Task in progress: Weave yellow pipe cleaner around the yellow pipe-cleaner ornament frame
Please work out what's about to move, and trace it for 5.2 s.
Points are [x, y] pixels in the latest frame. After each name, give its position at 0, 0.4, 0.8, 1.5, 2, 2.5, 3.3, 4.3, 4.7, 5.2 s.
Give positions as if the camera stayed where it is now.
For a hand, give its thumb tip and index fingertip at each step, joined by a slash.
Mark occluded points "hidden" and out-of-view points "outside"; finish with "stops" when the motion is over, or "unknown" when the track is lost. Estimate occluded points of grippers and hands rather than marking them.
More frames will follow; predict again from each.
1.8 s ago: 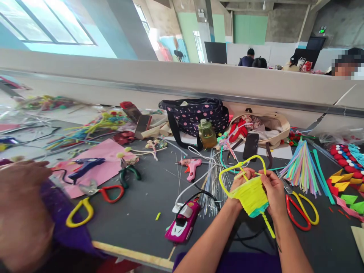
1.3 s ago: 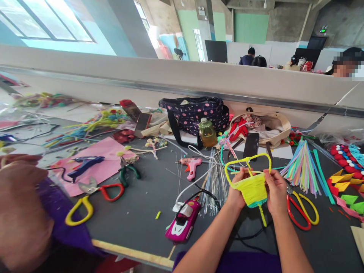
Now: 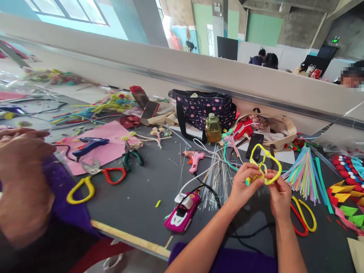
yellow pipe-cleaner ornament with teal band: [261, 173] [265, 174] [262, 182] [260, 181] [257, 179] [254, 181] [257, 180] [257, 170] [261, 177] [266, 181]
left hand: [264, 181]/[262, 174] [262, 181]/[265, 181] [261, 177]/[260, 176] [255, 175]/[256, 174] [252, 173]/[252, 172] [250, 174]/[248, 171] [255, 173]/[252, 174] [257, 178]/[265, 173] [260, 179]/[261, 171] [258, 181]/[262, 182]
right hand: [268, 181]/[266, 177] [267, 180]/[266, 173] [272, 180]/[269, 175] [272, 181]/[270, 177] [261, 188]/[258, 187] [261, 185]/[258, 182] [259, 190]/[256, 186] [258, 183]/[261, 171] [269, 177]/[270, 171] [275, 175]/[276, 175]

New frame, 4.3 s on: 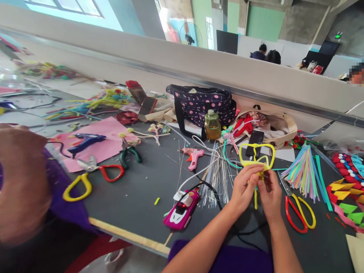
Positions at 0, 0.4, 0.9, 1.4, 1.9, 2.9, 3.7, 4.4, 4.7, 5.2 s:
yellow pipe-cleaner ornament with teal band: [258, 168] [261, 175] [266, 179] [269, 177] [264, 178] [261, 181] [261, 182] [261, 182] [262, 183] [260, 182]
left hand: [258, 177]/[266, 172] [260, 177]/[261, 169] [259, 179]/[263, 181] [249, 167]/[247, 168] [248, 164]/[246, 167] [247, 163]/[245, 167] [249, 164]/[247, 166] [251, 166]/[247, 169] stops
right hand: [258, 181]/[262, 169] [269, 176]/[271, 169] [275, 173]/[277, 173] [279, 173]/[280, 174] [277, 172]/[276, 173] [274, 173]/[273, 175] [271, 173]/[271, 175] stops

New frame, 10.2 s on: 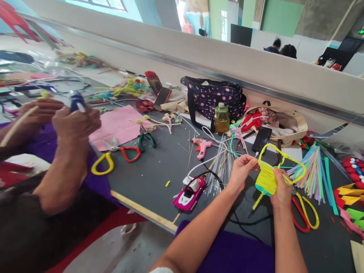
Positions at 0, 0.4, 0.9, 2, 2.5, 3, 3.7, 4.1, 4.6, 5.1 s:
left hand: [259, 159]/[256, 163] [259, 161]/[255, 165] [257, 160]/[255, 163] [259, 160]/[257, 160] [260, 161]/[258, 159] [258, 162]/[257, 161] [257, 163]/[258, 161] [255, 165]/[255, 164] [255, 157]/[256, 158] [257, 159]/[253, 165]
right hand: [275, 169]/[275, 172] [274, 170]/[273, 173] [276, 169]/[275, 172] [273, 174]/[271, 175] [272, 175]/[271, 176] [273, 172]/[271, 176] [272, 170]/[267, 171] [270, 171]/[266, 173] [275, 171]/[273, 175] [270, 174]/[268, 177]

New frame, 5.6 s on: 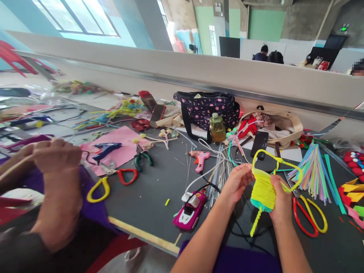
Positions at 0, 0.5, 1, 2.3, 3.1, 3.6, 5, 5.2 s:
yellow pipe-cleaner ornament with teal band: [264, 189] [263, 190] [264, 188] [264, 182] [264, 182] [261, 184] [265, 180] [261, 177]
left hand: [254, 166]/[253, 170] [253, 168]/[251, 170] [253, 166]/[254, 169] [259, 170]/[256, 172] [265, 175]/[266, 174] [264, 173]/[264, 174] [254, 166]/[263, 166] [249, 162]/[261, 162]
right hand: [273, 176]/[270, 180] [271, 176]/[268, 180] [272, 176]/[270, 179] [279, 172]/[278, 179] [269, 176]/[269, 177] [267, 176]/[266, 177] [281, 172]/[275, 174] [274, 173]/[270, 174]

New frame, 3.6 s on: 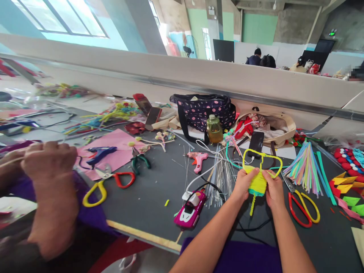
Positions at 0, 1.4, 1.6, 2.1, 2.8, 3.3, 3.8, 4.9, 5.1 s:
yellow pipe-cleaner ornament with teal band: [258, 180] [261, 177] [257, 174] [252, 172] [252, 172] [256, 176] stops
left hand: [260, 170]/[260, 171] [251, 164]/[260, 164] [246, 161]/[257, 160] [240, 159]/[258, 159] [239, 159]/[255, 157] [247, 161]/[260, 161] [255, 167]/[257, 171] [249, 165]/[255, 171] [247, 165]/[253, 169]
right hand: [263, 172]/[263, 174] [276, 168]/[271, 170] [269, 169]/[266, 171] [265, 172]/[265, 171] [260, 176]/[262, 162] [268, 170]/[268, 175] [263, 176]/[263, 176] [266, 175]/[263, 177] [271, 174]/[271, 175]

